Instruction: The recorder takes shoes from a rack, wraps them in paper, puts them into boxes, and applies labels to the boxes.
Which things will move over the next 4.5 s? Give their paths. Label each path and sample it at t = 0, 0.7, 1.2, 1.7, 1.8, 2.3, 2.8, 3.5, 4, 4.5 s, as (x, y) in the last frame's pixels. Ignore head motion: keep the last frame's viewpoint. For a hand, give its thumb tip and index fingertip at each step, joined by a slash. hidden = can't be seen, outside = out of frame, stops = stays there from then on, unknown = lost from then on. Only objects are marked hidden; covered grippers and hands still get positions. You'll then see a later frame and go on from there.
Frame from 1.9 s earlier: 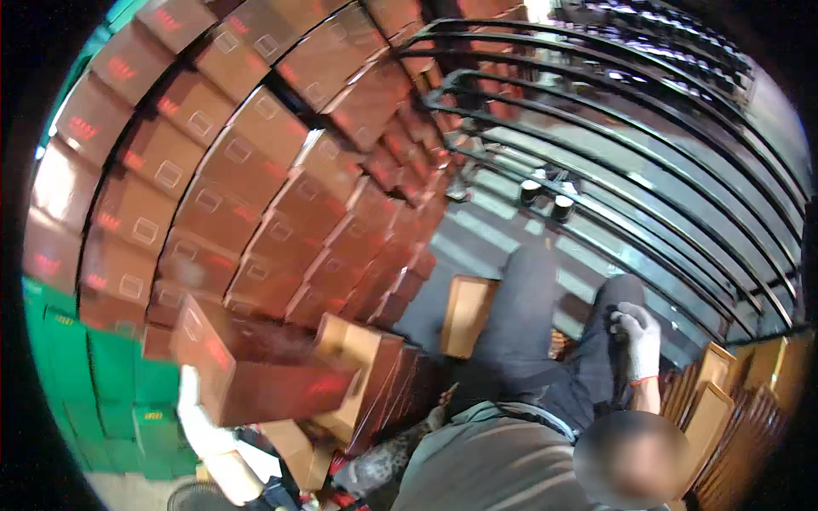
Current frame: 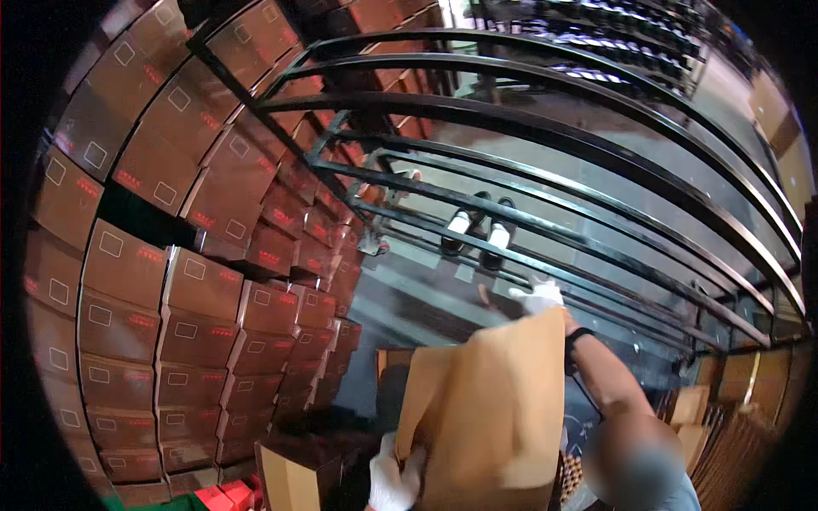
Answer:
brown shoe box: (390, 370) (390, 370) (390, 370) (390, 370) (390, 370) (536, 413) (512, 418) (418, 113) hidden hidden
brown wrapping paper: (486, 409) (448, 374) (524, 437) (559, 442) (548, 447) (528, 487) hidden hidden hidden hidden
black leather shoe: (498, 234) (513, 250) (688, 430) (662, 435) (639, 441) (584, 480) hidden hidden hidden hidden
black leather shoe: (463, 225) (481, 249) hidden hidden hidden hidden hidden hidden hidden hidden
gold patterned box lid: hidden hidden hidden hidden hidden (682, 482) (585, 455) (558, 408) hidden hidden
brown shoe box: (294, 479) (294, 479) (294, 479) (294, 479) (294, 479) (346, 446) (404, 402) (258, 308) hidden hidden
left hand: (420, 446)/(410, 432) (413, 444)/(399, 440) (432, 422)/(441, 413) (583, 491)/(581, 441) (579, 496)/(583, 446) (592, 453)/(616, 411) outside/(527, 473) (508, 380)/(516, 356) unknown
right hand: (516, 294)/(529, 275) (491, 266)/(502, 255) (661, 492)/(668, 466) outside/(701, 498) outside/(704, 498) (663, 466)/(690, 452) outside/(610, 505) (611, 408)/(633, 358) unknown

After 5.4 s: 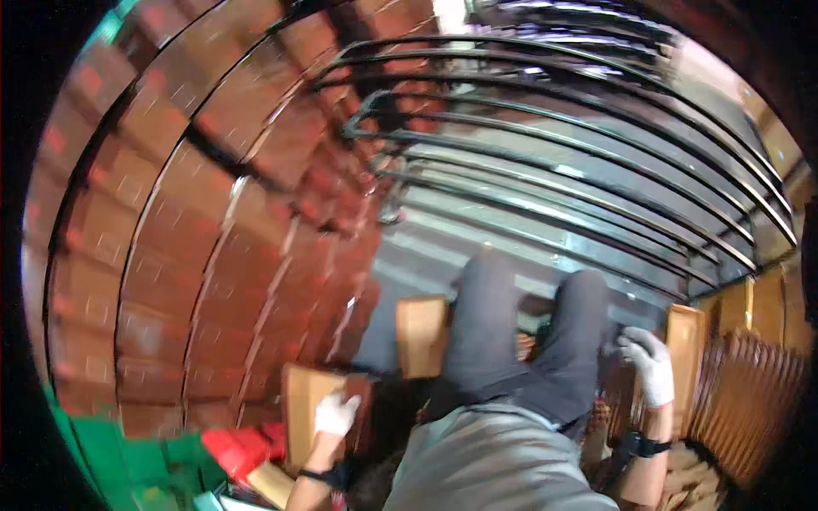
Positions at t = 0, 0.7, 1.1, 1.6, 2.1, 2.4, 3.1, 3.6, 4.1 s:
brown shoe box: hidden (481, 301) (505, 303) (398, 322) stops
brown wrapping paper: hidden outside outside (635, 372) (469, 303) (468, 276) (468, 272) (470, 273) (494, 351)
black leather shoe: outside outside outside outside outside outside outside outside (374, 214)
black leather shoe: (286, 5) (286, 5) (286, 5) (286, 5) (286, 5) (286, 5) (318, 4) (309, 5) hidden
left hand: (358, 397)/(335, 395) (470, 380)/(482, 377) (557, 407)/(581, 399) (605, 355)/(602, 348) (445, 333)/(433, 334) (445, 333)/(430, 330) (443, 329)/(434, 319) (443, 327)/(433, 316) (444, 333)/(435, 325)
right hand: (627, 344)/(622, 332) outside outside (662, 281)/(657, 283) (428, 206)/(428, 184) (309, 130)/(290, 105) outside outside (474, 215)/(480, 194)

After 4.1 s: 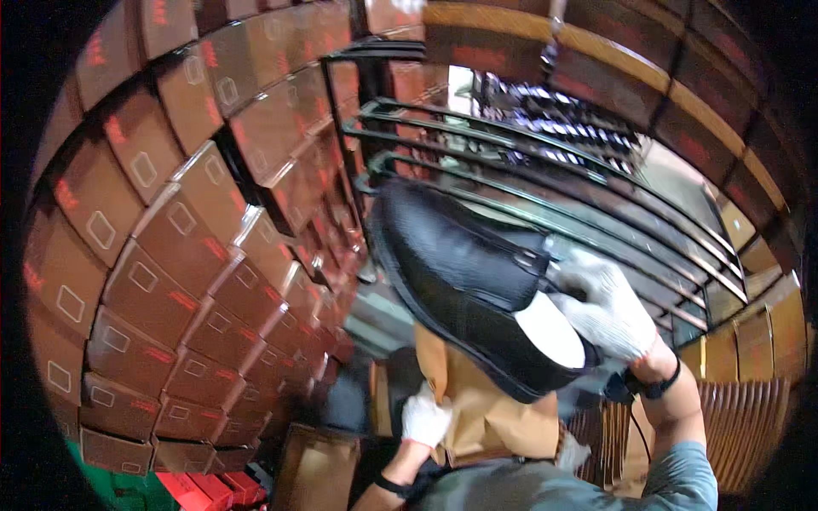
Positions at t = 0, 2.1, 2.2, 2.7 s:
brown shoe box: (383, 396) (383, 396) (513, 408) (523, 406)
brown wrapping paper: (492, 415) (536, 429) (548, 393) (557, 397)
black leather shoe: (473, 287) (664, 346) stops
gold patterned box lid: (649, 416) (649, 416) (649, 416) (691, 400)
left hand: (447, 397)/(436, 389) (540, 352)/(550, 337) (545, 346)/(557, 327) (547, 394)/(549, 360)
right hand: (555, 301)/(552, 284) (552, 382)/(549, 374) (635, 372)/(640, 359) (680, 444)/(674, 446)

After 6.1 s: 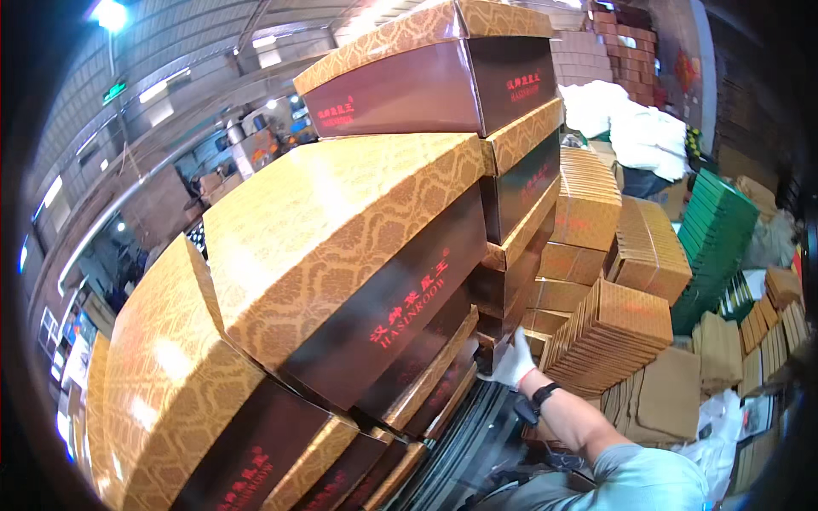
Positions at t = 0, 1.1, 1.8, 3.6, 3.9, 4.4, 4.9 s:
black metal rack: (467, 441) (427, 382) (417, 356) (409, 385) stops
white label sheets: hidden hidden (487, 158) (512, 189) (426, 209) (401, 239) (377, 240)
left hand: outside (316, 482)/(301, 470) (388, 483)/(369, 481) (482, 345)/(464, 353) (448, 229)/(420, 234) (408, 261)/(398, 260) (383, 266)/(377, 268)
right hand: (542, 318)/(509, 325) (441, 259)/(414, 266) (396, 232)/(380, 245) (532, 191)/(528, 191) (442, 223)/(431, 224) (406, 251)/(400, 249) (381, 257)/(375, 258)

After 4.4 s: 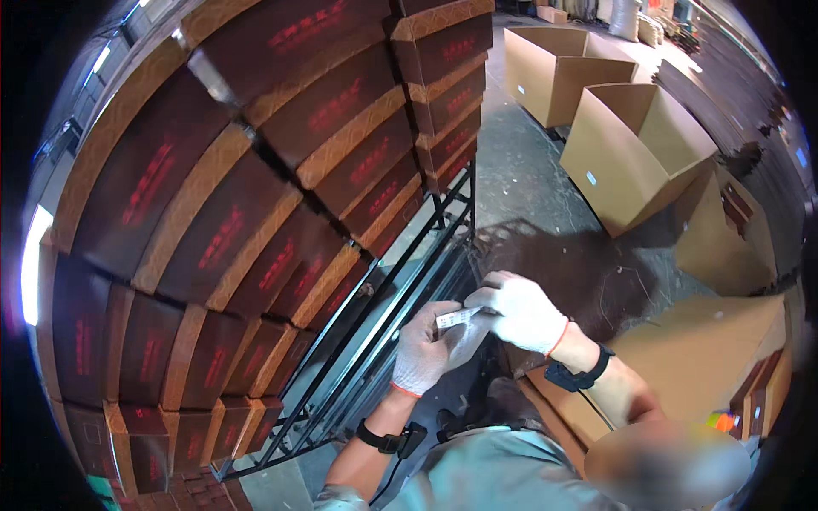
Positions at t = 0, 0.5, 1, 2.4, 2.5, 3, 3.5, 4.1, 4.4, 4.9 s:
white label sheets: (463, 330) (471, 253) (468, 252) (407, 342) (377, 370) (288, 508) (285, 510) (268, 500) (271, 510) outside
left hand: (461, 331)/(459, 309) (456, 269)/(452, 259) (448, 261)/(440, 255) (390, 367)/(357, 352) (372, 391)/(344, 374) (320, 489)/(315, 470) (298, 504)/(313, 490) (305, 484)/(297, 475) (303, 489)/(298, 486) (301, 492)/(295, 486)
right hand: (480, 321)/(478, 309) (474, 257)/(468, 246) (459, 176)/(462, 175) (420, 285)/(417, 302) (408, 277)/(400, 305) (369, 403)/(373, 422) (332, 478)/(327, 472) (292, 481)/(274, 470) (295, 484)/(285, 476) (283, 473)/(280, 469)

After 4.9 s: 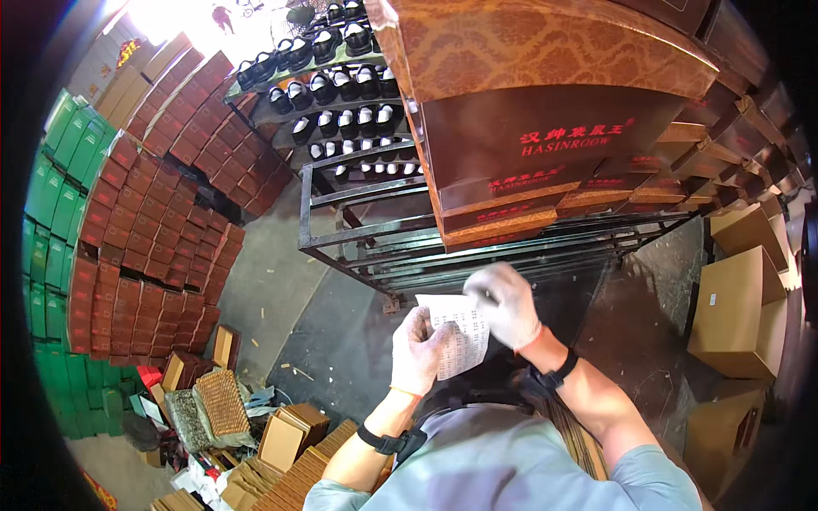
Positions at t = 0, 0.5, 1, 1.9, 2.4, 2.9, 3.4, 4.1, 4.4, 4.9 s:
white label sheets: (455, 332) (471, 315) (496, 325) (494, 320) (498, 304) (471, 330) (467, 338) (485, 325) (492, 315) (501, 304)
small white label: (486, 296) (496, 240) (496, 240) (496, 240) (496, 240) (496, 240) (496, 240) (496, 240) (496, 240) hidden
small white label: hidden hidden hidden hidden hidden (465, 319) (509, 220) stops
small white label: hidden hidden hidden hidden hidden hidden (537, 221) (538, 177) stops
left hand: (451, 328)/(445, 317) (465, 327)/(465, 324) (481, 326)/(482, 334) (467, 317)/(473, 324) (480, 338)/(468, 289) (466, 330)/(467, 309) (454, 336)/(450, 311) (493, 316)/(484, 283) (487, 310)/(480, 270) (488, 297)/(481, 260)
right hand: (472, 293)/(475, 286) (501, 306)/(502, 307) (527, 301)/(522, 303) (587, 270)/(546, 274) (515, 323)/(518, 280) (488, 320)/(487, 311) (535, 216)/(551, 214) (489, 308)/(486, 303) (598, 145)/(622, 157) (544, 288)/(546, 279)

